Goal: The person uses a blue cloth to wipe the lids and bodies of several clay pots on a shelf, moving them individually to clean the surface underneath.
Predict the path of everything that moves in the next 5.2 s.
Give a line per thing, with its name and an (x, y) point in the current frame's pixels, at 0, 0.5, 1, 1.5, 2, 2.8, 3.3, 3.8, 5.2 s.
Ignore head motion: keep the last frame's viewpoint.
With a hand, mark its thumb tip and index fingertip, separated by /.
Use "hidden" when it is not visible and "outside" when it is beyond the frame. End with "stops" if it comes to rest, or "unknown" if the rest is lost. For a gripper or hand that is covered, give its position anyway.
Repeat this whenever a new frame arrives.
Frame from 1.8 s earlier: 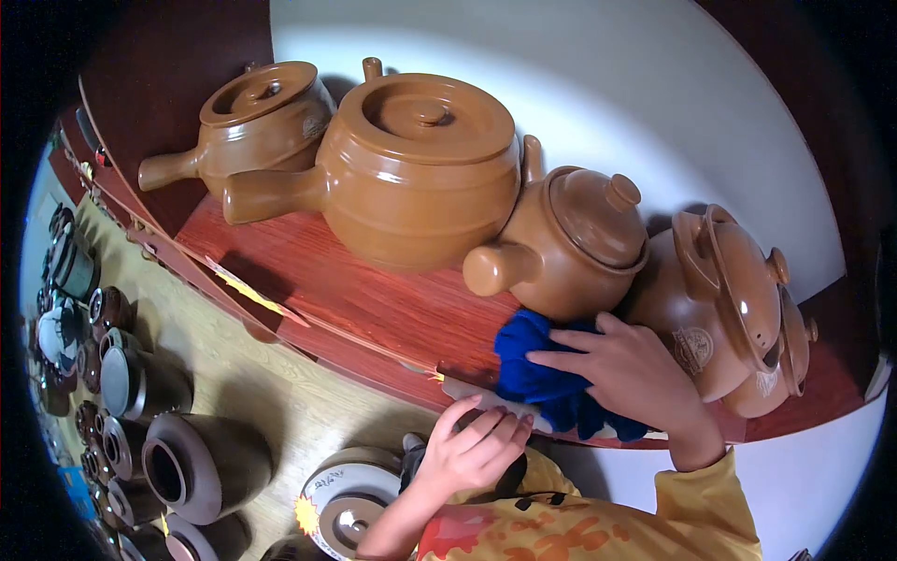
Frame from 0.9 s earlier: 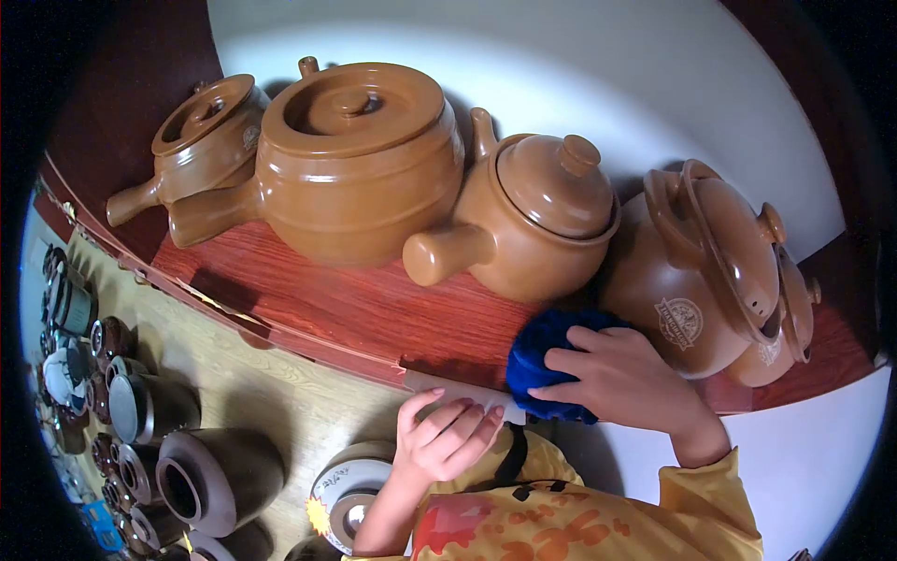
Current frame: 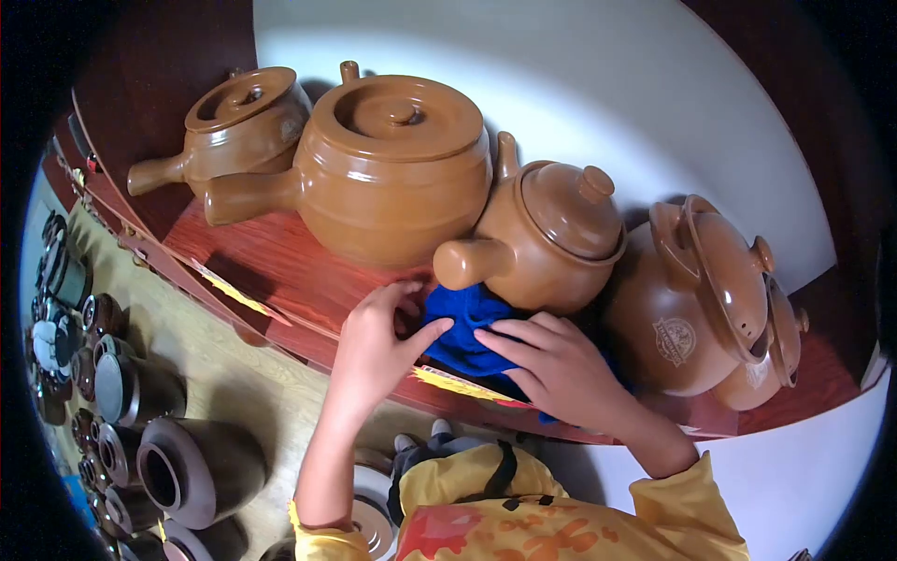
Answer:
blue cloth: (484, 337) (430, 323) (619, 354) (697, 482) (622, 361) (583, 369) (572, 362) (575, 357) (605, 360)
left hand: (430, 318)/(415, 297) (368, 306)/(357, 307) (521, 401)/(483, 346) (552, 436)/(555, 409) (374, 291)/(397, 263) (400, 341)/(408, 322) (414, 329)/(427, 290) (442, 320)/(428, 318) (494, 352)/(462, 331)
right hand: (509, 378)/(488, 337) (472, 371)/(440, 321) (730, 354)/(747, 314) (798, 368)/(816, 325) (813, 362)/(821, 318) (712, 349)/(715, 315) (681, 359)/(692, 329) (654, 360)/(667, 327) (692, 365)/(703, 341)

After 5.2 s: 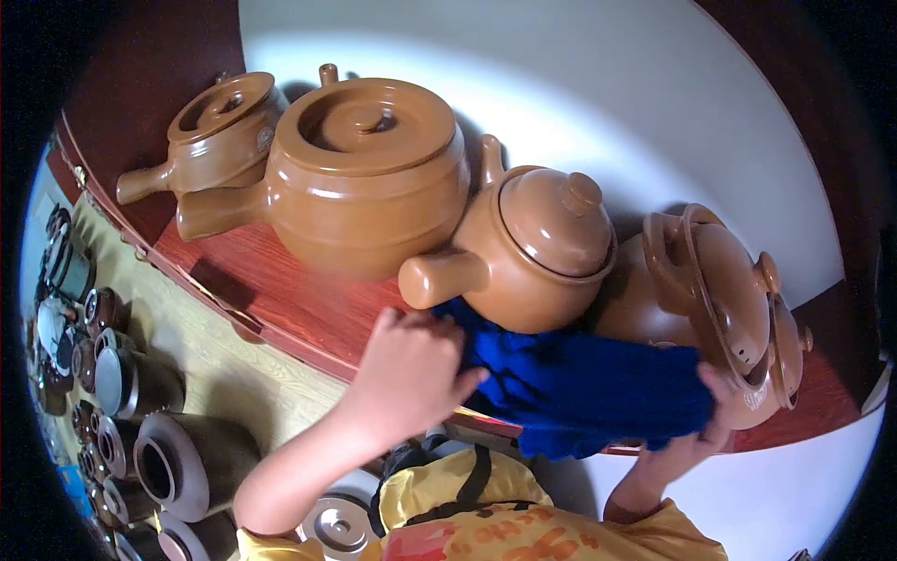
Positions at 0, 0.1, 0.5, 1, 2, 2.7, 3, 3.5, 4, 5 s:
blue cloth: (582, 387) (616, 397) (647, 427) (650, 426) (649, 420) (640, 411) (635, 307) (502, 326) (548, 332) (563, 354)
left hand: (466, 371)/(434, 348) (514, 390)/(482, 366) (568, 388)/(559, 352) (592, 400)/(575, 388) (472, 296)/(468, 254) (471, 299)/(467, 256) (470, 322)/(441, 244) (432, 314)/(404, 264) (424, 327)/(382, 278) (509, 381)/(481, 330)
right hand: (678, 398)/(694, 370) (709, 416)/(731, 379) (740, 462)/(766, 426) (719, 425)/(725, 387) (677, 404)/(699, 386) (653, 395)/(698, 376) (632, 315)/(678, 244) (492, 325)/(504, 257) (545, 256)/(552, 208) (622, 322)/(616, 276)

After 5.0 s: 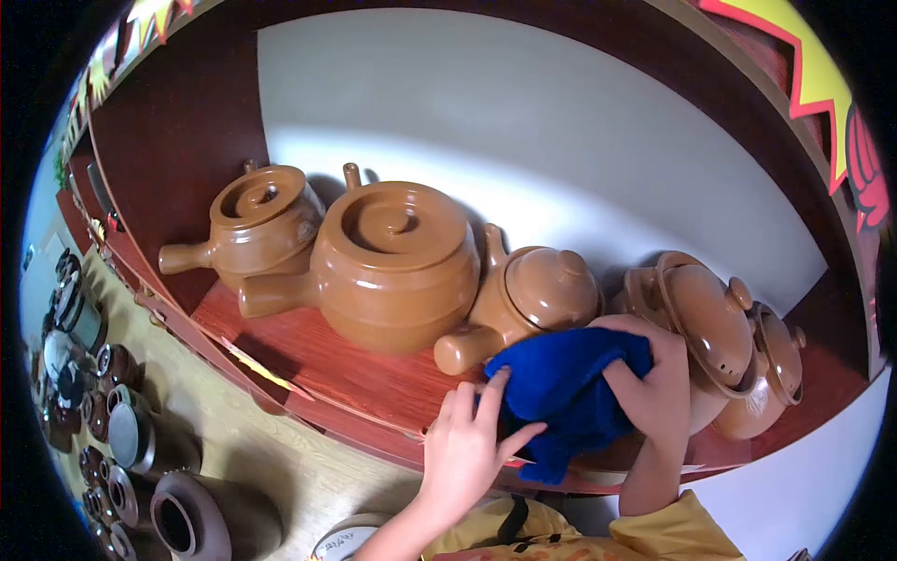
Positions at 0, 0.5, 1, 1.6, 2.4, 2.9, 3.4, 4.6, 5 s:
blue cloth: (563, 390) (570, 413) (546, 400) (495, 400) (500, 390) (536, 408) (525, 345) (576, 353) (556, 350)
left hand: (526, 420)/(500, 382) (507, 416)/(484, 371) (440, 398)/(441, 386) (440, 392)/(420, 346) (453, 394)/(436, 349) (488, 436)/(469, 392) (487, 409)/(471, 395) (514, 374)/(510, 363) (541, 296)/(533, 248)
right hand: (604, 360)/(595, 327) (631, 405)/(617, 348) (628, 363)/(613, 333) (445, 346)/(466, 320) (497, 377)/(495, 328) (565, 411)/(567, 379) (516, 285)/(523, 252) (571, 364)/(618, 323) (562, 274)/(581, 239)

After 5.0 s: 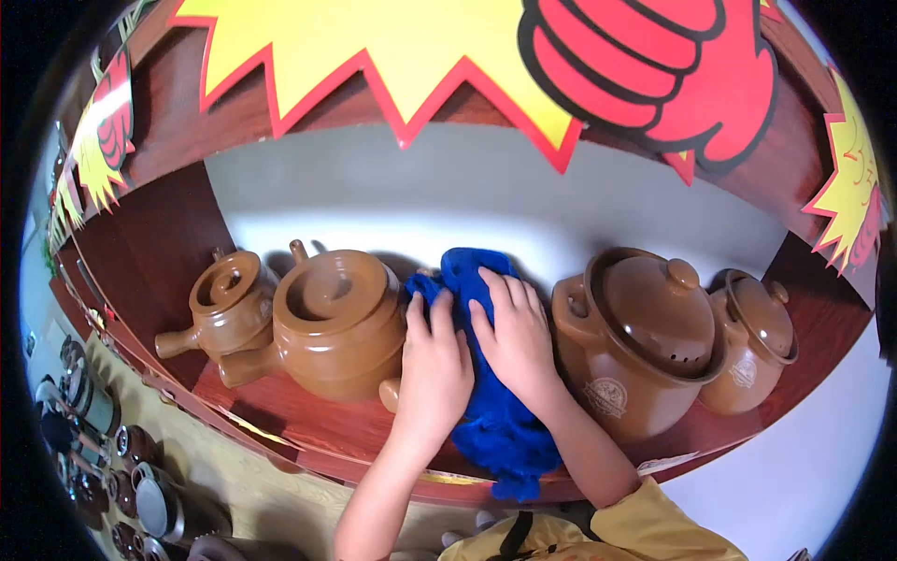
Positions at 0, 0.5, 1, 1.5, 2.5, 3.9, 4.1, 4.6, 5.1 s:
blue cloth: (484, 376) (484, 367) (497, 352) (500, 377) (497, 329) (495, 389) (495, 383) (507, 378) (508, 389)
left hand: (458, 330)/(439, 289) (464, 337)/(445, 299) (490, 349)/(482, 324) (494, 409)/(480, 375) (481, 348)/(457, 333) (485, 287)/(478, 285) (494, 298)/(481, 281) (487, 305)/(473, 283) (422, 353)/(415, 328)
right hand: (477, 305)/(490, 268) (492, 336)/(507, 298) (511, 409)/(511, 369) (505, 434)/(519, 393) (486, 360)/(499, 334) (492, 289)/(497, 295) (492, 318)/(509, 323) (484, 399)/(494, 356) (445, 383)/(450, 373)

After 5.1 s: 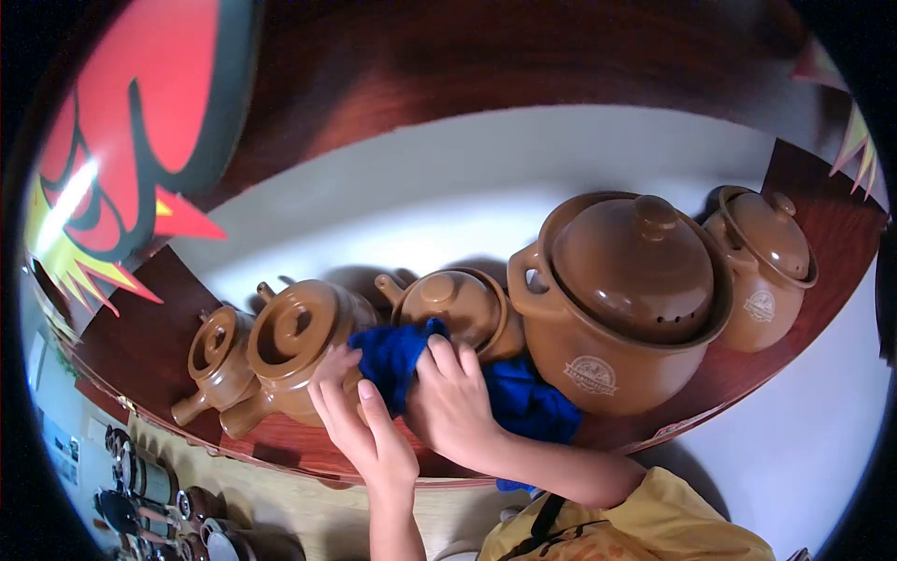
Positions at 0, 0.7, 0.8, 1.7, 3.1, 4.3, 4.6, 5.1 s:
blue cloth: (484, 386) (483, 359) (480, 334) (473, 391) (451, 364) (440, 352) (447, 353) (440, 365)
left hand: (360, 383)/(353, 356) (445, 387)/(408, 344) (446, 373)/(408, 342) (452, 396)/(428, 383) (419, 404)/(401, 386) (459, 412)/(410, 378) (475, 409)/(420, 370) (482, 409)/(437, 377)
right hand: (413, 395)/(420, 382) (459, 378)/(450, 343) (437, 352)/(435, 321) (403, 331)/(401, 316) (363, 256)/(371, 257) (394, 226)/(385, 219) (395, 291)/(415, 275) (386, 328)/(400, 319)

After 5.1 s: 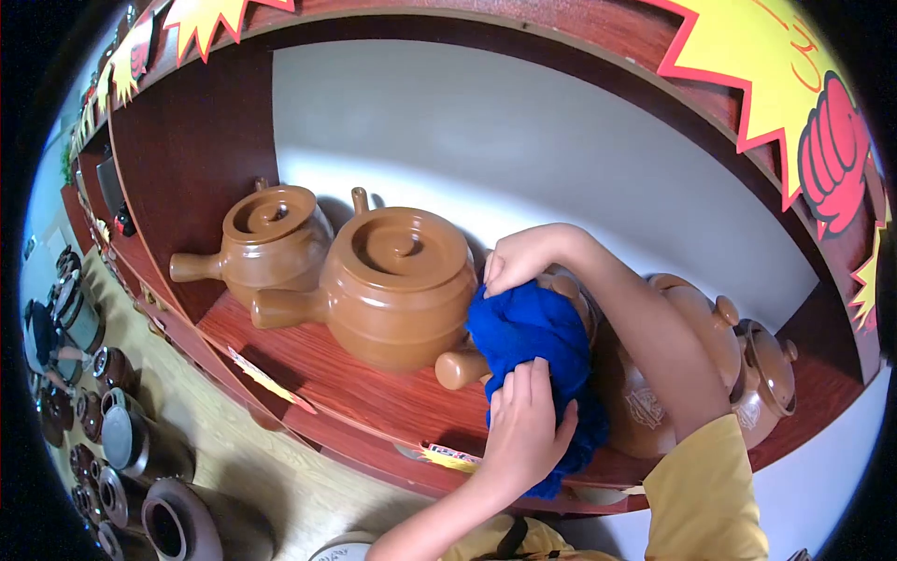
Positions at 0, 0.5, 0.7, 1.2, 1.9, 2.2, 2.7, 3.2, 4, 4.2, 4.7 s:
blue cloth: (535, 351) (542, 357) (541, 356) (524, 357) (538, 331) (557, 323) (557, 352) (561, 375) (540, 412) (540, 410) (563, 419)
left hand: (568, 401)/(544, 358) (558, 397)/(490, 346) (563, 405)/(508, 347) (522, 295)/(512, 246) (561, 221)/(563, 179) (596, 243)/(617, 191) (535, 291)/(568, 231) (560, 374)/(597, 304) (545, 420)/(567, 380) (542, 418)/(558, 382) (563, 426)/(587, 396)
right hand: (490, 297)/(498, 296) (523, 266)/(555, 276) (514, 267)/(546, 277) (546, 259)/(556, 274) (594, 322)/(597, 320) (581, 304)/(582, 296) (561, 416)/(574, 391) (579, 362)/(614, 330) (555, 416)/(559, 388) (555, 424)/(557, 389) (558, 373)/(618, 330)

